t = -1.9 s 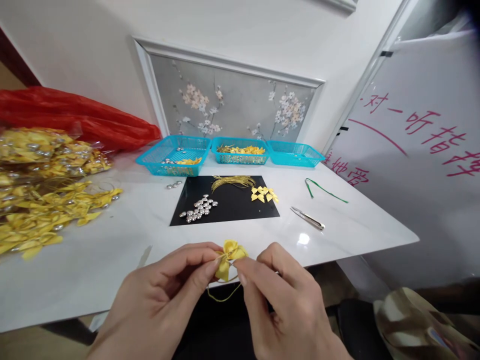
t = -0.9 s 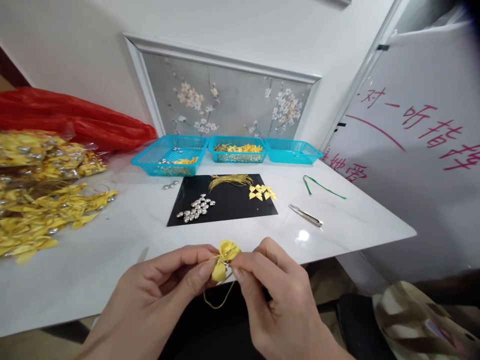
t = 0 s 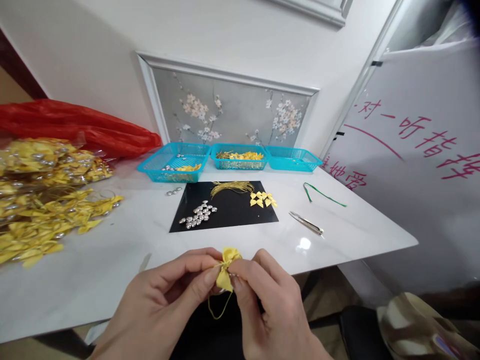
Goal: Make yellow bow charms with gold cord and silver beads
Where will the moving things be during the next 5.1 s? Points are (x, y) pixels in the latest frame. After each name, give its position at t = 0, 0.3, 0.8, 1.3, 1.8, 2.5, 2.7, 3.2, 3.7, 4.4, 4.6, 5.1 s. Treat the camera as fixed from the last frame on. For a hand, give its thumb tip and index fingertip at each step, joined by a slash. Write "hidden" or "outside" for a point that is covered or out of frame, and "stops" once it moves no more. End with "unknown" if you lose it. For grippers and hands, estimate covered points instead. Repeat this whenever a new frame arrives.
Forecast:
yellow bow charm with gold loop and silver bead: (227, 267) (227, 266) (226, 268) (226, 268) (225, 271) (225, 263) (229, 265) (218, 246) (217, 239) (218, 239) (219, 245) (211, 237)
needle with yellow thread: (219, 315) (221, 317) (221, 316) (220, 316) (221, 316) (219, 311) (222, 307) (177, 273) (186, 277) (231, 273) (228, 307) (230, 298)
right hand: (244, 280)/(222, 276) (245, 281)/(222, 273) (242, 278)/(224, 283) (245, 278)/(226, 283) (242, 280)/(227, 292) (242, 275)/(222, 279) (238, 271)/(233, 278) (233, 265)/(225, 259) (239, 250)/(225, 239) (261, 240)/(240, 246) (229, 243)/(214, 255) (247, 262)/(241, 247)

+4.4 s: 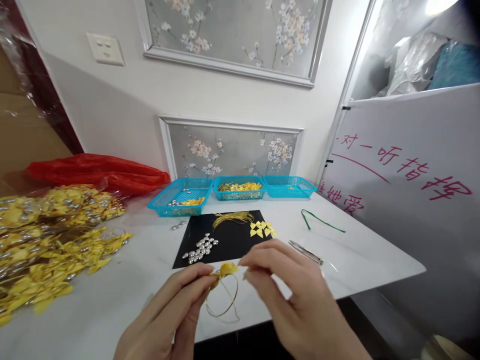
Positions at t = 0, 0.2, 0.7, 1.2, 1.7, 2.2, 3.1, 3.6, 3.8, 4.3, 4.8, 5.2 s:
yellow bow charm with gold loop and silver bead: (223, 271) (224, 276) (218, 270) (215, 272) (222, 288) (220, 290) (225, 300) (227, 298) (227, 300) (226, 298) (227, 295) (224, 286)
needle with yellow thread: (233, 299) (232, 334) (234, 327) (233, 318) (231, 308) (216, 326) (251, 263) (239, 315) (237, 315) (234, 314) (231, 319) (242, 294)
left hand: (200, 295)/(214, 277) (202, 299)/(218, 281) (202, 284)/(212, 278) (195, 298)/(207, 282) (209, 310)/(216, 301) (206, 306)/(217, 301) (210, 307)/(220, 310) (207, 307)/(220, 304) (210, 312)/(215, 302) (215, 306)/(222, 305) (218, 309)/(223, 298) (220, 290)/(221, 290)
right hand: (256, 270)/(240, 276) (233, 274)/(220, 285) (247, 291)/(243, 278) unknown

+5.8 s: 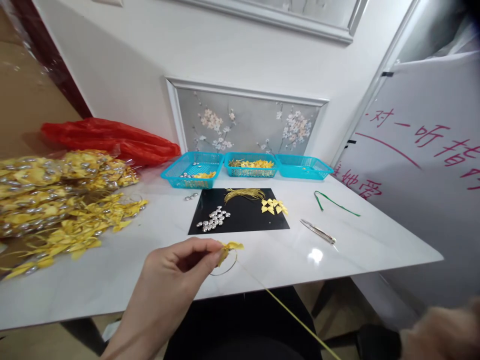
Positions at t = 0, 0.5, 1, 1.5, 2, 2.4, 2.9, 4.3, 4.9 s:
yellow bow charm with gold loop and silver bead: (227, 249) (238, 259) (242, 259) (238, 255) (236, 254) (242, 261) (247, 262) (241, 256) (239, 260)
needle with yellow thread: (256, 271) (252, 280) (259, 292) (246, 300) (262, 284) (267, 253) (268, 291) (233, 276) (236, 282)
left hand: (226, 252)/(224, 250) (228, 264)/(226, 265) (224, 268)/(212, 241) (226, 254)/(213, 247) (231, 253)/(221, 255) (234, 256)/(221, 255) (230, 257)/(222, 247) (234, 261)/(240, 264) (242, 262)/(240, 266)

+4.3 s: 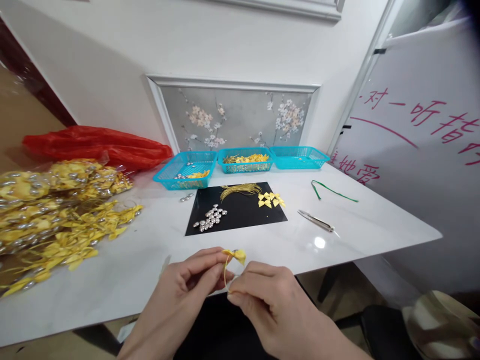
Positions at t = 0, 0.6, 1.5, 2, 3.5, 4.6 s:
yellow bow charm with gold loop and silver bead: (235, 255) (233, 260) (227, 261) (226, 260) (228, 259) (236, 264)
needle with yellow thread: (227, 277) (230, 282) (235, 290) (226, 284) (256, 231) (225, 303)
left hand: (228, 261)/(235, 263) (235, 261)/(234, 266) (227, 259)/(231, 271) (227, 260)/(230, 273) (227, 261)/(226, 276) (225, 277)/(221, 258)
right hand: (236, 293)/(231, 317) (246, 306)/(219, 305) (245, 261)/(233, 268) (243, 261)/(233, 269) (282, 201)/(280, 213) (240, 258)/(246, 270)

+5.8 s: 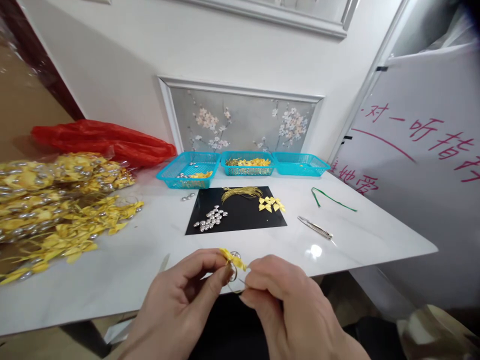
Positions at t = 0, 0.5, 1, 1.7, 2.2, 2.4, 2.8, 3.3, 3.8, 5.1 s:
yellow bow charm with gold loop and silver bead: (233, 259) (230, 263) (231, 261) (234, 264) (236, 263) (234, 262) (233, 251) (232, 255) (227, 264) (257, 236)
needle with yellow thread: (240, 285) (227, 304) (230, 298) (234, 281) (240, 284) (254, 248) (254, 235) (256, 236) (263, 246) hidden
left hand: (234, 266)/(234, 275) (229, 266)/(230, 279) (231, 263)/(235, 274) (225, 268)/(240, 275) (227, 258)/(232, 270) (226, 256)/(229, 266) (227, 257)/(222, 270) (228, 251)/(220, 274) (231, 255)/(217, 260) (257, 241)/(252, 235)
right hand: (251, 291)/(234, 291) (256, 257)/(237, 269) (241, 261)/(230, 269) (240, 260)/(227, 266) (252, 239)/(251, 248) (271, 217)/(276, 220) (278, 209)/(280, 214) (278, 213)/(278, 206) (295, 224)/(293, 215) (314, 222)/(313, 220)

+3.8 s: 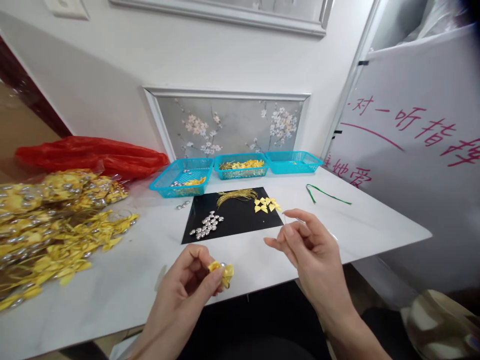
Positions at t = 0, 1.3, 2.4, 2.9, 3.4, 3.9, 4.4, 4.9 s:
yellow bow charm with gold loop and silver bead: (222, 272) (251, 240) (253, 248) (257, 246) (261, 243) (267, 222) (278, 233) (274, 241)
metal thread snips: hidden (308, 218) (277, 259) (278, 258) (283, 248) (306, 214) (328, 221) (328, 221)
needle with yellow thread: (257, 250) hidden (314, 241) (314, 241) (314, 241) hidden hidden hidden
left hand: (225, 263)/(212, 269) (251, 245)/(246, 240) (250, 262)/(238, 255) unknown
right hand: (286, 226)/(284, 216) (310, 219)/(309, 218) (286, 271)/(267, 252) (285, 269)/(265, 257) (281, 253)/(265, 259) (304, 219)/(297, 213) (290, 234)/(284, 232) (282, 239)/(285, 257)

